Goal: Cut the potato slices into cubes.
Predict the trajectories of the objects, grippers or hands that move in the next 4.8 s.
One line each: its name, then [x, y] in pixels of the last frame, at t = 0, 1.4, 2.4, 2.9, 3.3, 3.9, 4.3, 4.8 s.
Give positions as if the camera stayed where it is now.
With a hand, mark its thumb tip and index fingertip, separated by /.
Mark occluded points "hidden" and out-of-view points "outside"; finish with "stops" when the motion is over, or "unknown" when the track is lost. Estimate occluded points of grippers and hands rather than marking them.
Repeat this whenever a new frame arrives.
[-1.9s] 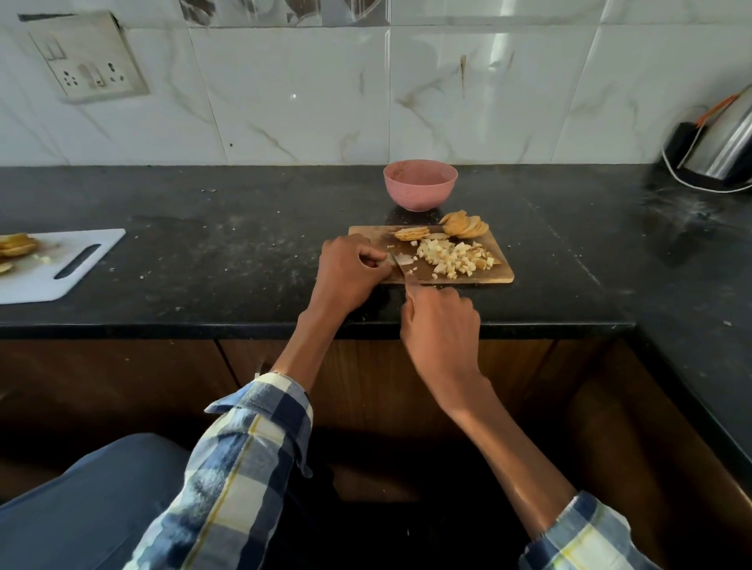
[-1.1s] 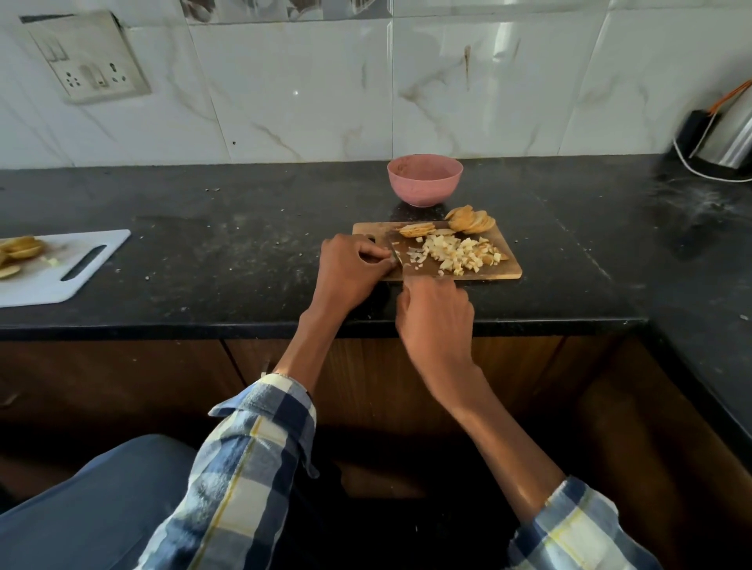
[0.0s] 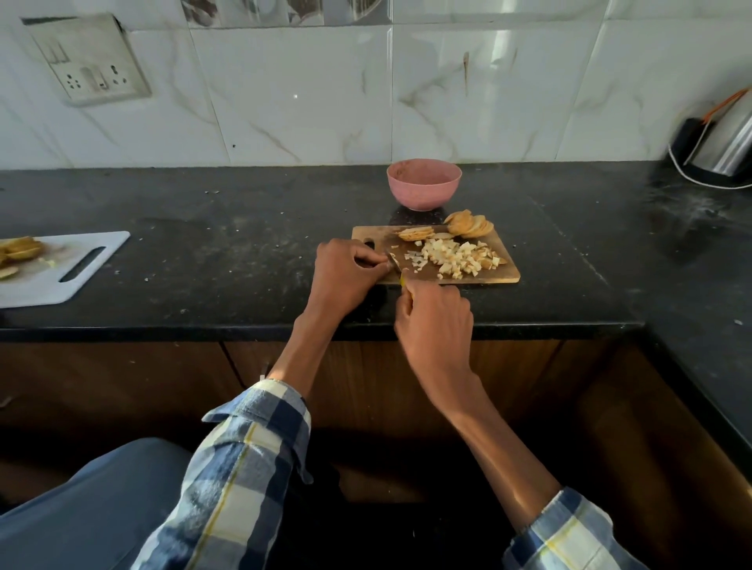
yellow-handled knife: [401, 274] [395, 271] [436, 274] [431, 280] [449, 252] [483, 218] [463, 199] [451, 216]
left hand: [386, 266]/[385, 260] [381, 265]/[383, 261] [400, 257]/[411, 242] [395, 250]/[410, 241] [410, 250]/[401, 220] [475, 276]/[438, 213] [468, 263]/[432, 210] [459, 245]/[445, 222]
right hand: [401, 295]/[402, 287] [402, 301]/[404, 281] [444, 283]/[438, 262] [434, 284]/[439, 274] [452, 260]/[457, 240] [483, 229]/[470, 238] [467, 214]/[465, 231] [455, 227]/[459, 229]

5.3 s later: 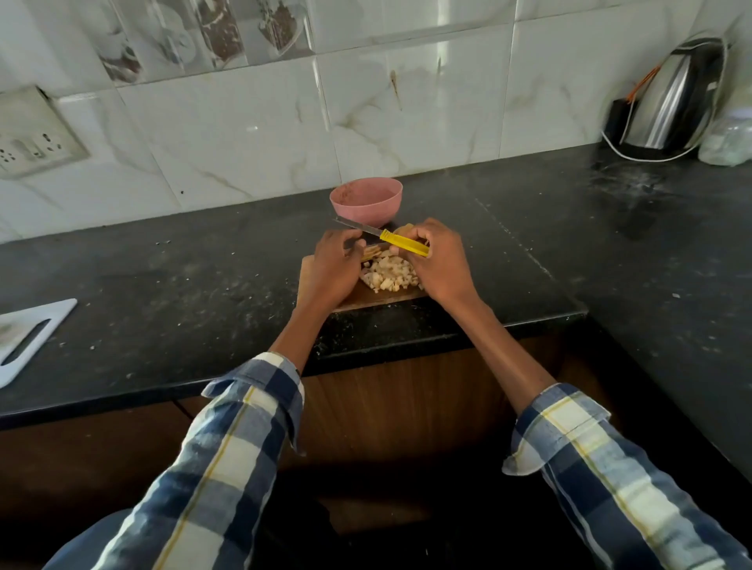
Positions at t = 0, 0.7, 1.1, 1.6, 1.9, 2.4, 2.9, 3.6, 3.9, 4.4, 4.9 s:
yellow-handled knife: [385, 235] [401, 219] [400, 216] [365, 259] [364, 274] [361, 283] [363, 290] [352, 283] [368, 293] [348, 278] [357, 281]
pale potato slice: hidden [365, 240] [333, 236] [343, 287] stops
left hand: [361, 242]/[363, 237] [366, 243]/[362, 257] [318, 229]/[326, 215] [330, 276]/[334, 266] [340, 288]/[339, 274] [341, 287]/[339, 276] [342, 288]/[341, 276] [335, 290]/[336, 276] [336, 288]/[336, 275] [334, 293]/[331, 280] [332, 291]/[328, 278]
right hand: [393, 251]/[396, 249] [406, 232]/[415, 237] [406, 231]/[414, 232] [373, 265]/[372, 248] [369, 275]/[369, 261] [361, 284]/[363, 272] [358, 295]/[364, 280] [349, 284]/[353, 272] [367, 292]/[372, 281] [346, 281]/[349, 272] [354, 280]/[359, 267]

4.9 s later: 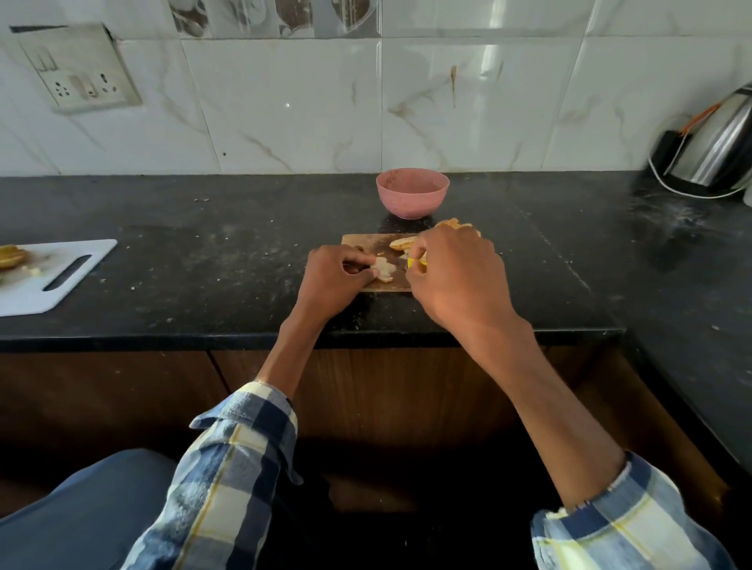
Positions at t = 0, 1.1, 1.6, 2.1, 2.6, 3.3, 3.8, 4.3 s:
yellow-handled knife: [410, 262] [397, 250] [392, 263] [421, 266] [432, 271] [416, 269] [409, 272] [420, 290]
left hand: [374, 271]/[371, 257] [370, 271]/[369, 261] [369, 272]/[372, 266] [370, 276]/[390, 259] [375, 272]/[392, 262] [386, 267]/[379, 270] [383, 268]/[378, 268] [386, 266]/[379, 260]
right hand: [408, 261]/[413, 250] [400, 245]/[407, 238] [387, 266]/[395, 256] [422, 262]/[427, 255] [438, 267]/[442, 257] [412, 268]/[415, 259] [407, 277]/[412, 263] [419, 297]/[421, 285]

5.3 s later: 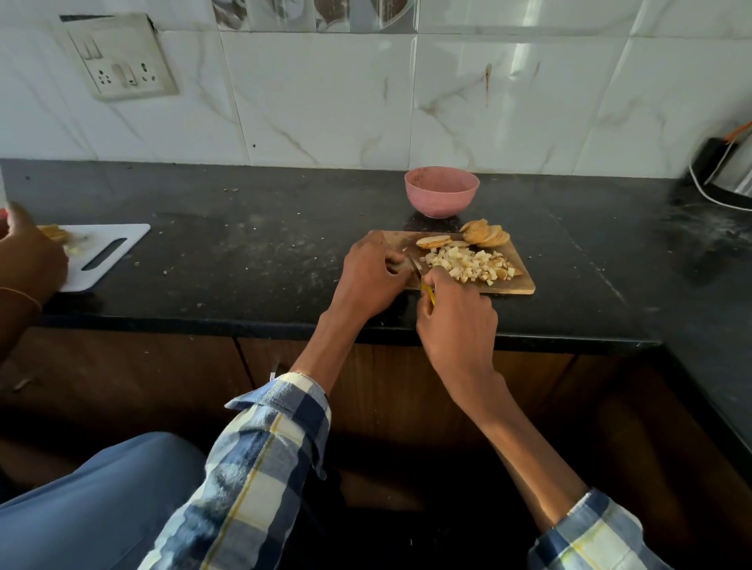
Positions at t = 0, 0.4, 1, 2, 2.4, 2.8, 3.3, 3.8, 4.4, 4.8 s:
yellow-handled knife: [427, 287] [440, 295] [422, 277] [443, 278] [426, 269] [431, 265] [429, 275] [420, 266] [433, 275] [484, 244]
left hand: [406, 265]/[397, 270] [406, 265]/[398, 272] [409, 267]/[406, 273] [403, 268]/[407, 260] [400, 272]/[405, 274] [397, 270]/[402, 262] [397, 271]/[401, 270] [392, 268]/[397, 263] [393, 266]/[399, 261] [408, 271]/[407, 256]
right hand: [421, 293]/[424, 278] [435, 302]/[438, 288] [419, 288]/[421, 272] [439, 285]/[445, 275] [422, 271]/[425, 259] [431, 267]/[436, 256] [429, 277]/[435, 264] [419, 266]/[424, 253] [439, 273]/[440, 264] [491, 249]/[493, 239]

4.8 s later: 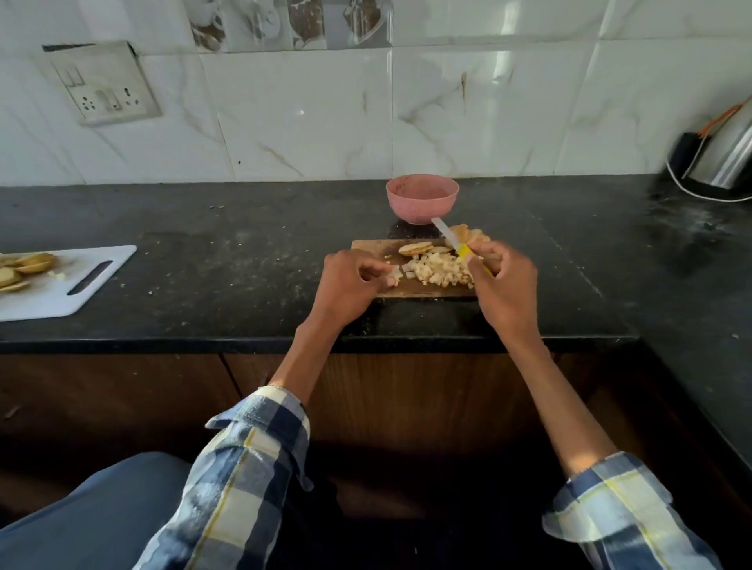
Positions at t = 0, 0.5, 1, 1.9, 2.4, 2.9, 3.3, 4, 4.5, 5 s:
yellow-handled knife: [462, 249] [468, 250] [468, 250] [467, 252] [465, 252] [398, 280] [414, 272] [406, 264] [414, 265] [400, 264]
half-moon potato slice: hidden hidden [422, 245] [424, 243] [388, 241] [371, 262] [386, 270] stops
left hand: [390, 279]/[388, 265] [414, 268]/[415, 260] [425, 234]/[417, 234] [419, 239]/[418, 241] [382, 239]/[383, 219] [363, 257]/[364, 244] [383, 271]/[380, 256] [392, 274]/[384, 258] [387, 275]/[382, 259] [387, 275]/[383, 264]
right hand: [468, 254]/[470, 244] [476, 253]/[477, 247] [476, 252]/[476, 247] [475, 253]/[474, 248] [473, 253]/[474, 248] [399, 286]/[403, 271] [413, 276]/[419, 270] [404, 270]/[410, 258] [417, 265]/[421, 258] [397, 267]/[403, 254]

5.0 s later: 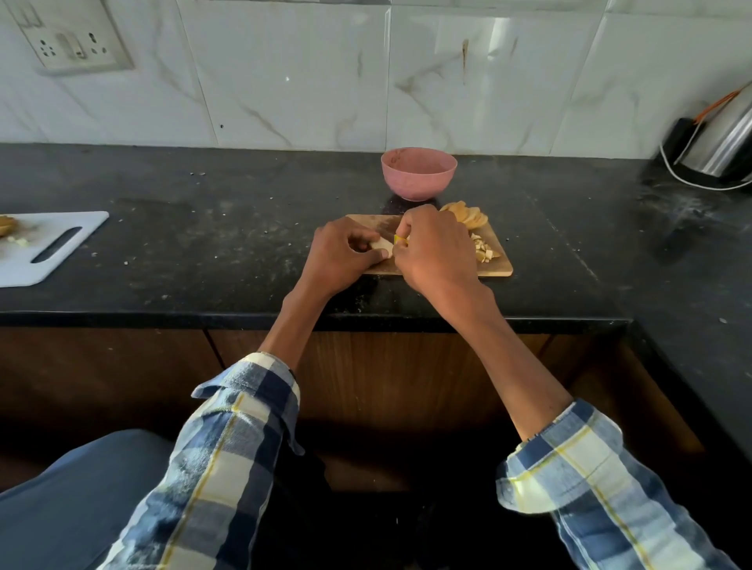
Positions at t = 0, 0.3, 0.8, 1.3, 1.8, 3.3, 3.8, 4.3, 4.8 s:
yellow-handled knife: [398, 240] [416, 251] [406, 233] [397, 239] [414, 255] [405, 239] [395, 246] [403, 253] [404, 256]
right hand: [395, 243]/[402, 230] [421, 255]/[427, 236] [408, 234]/[412, 226] [399, 240]/[401, 233] [420, 258]/[424, 239] [411, 237]/[413, 230] [395, 247]/[402, 231] [405, 255]/[410, 239] [406, 258]/[411, 245]

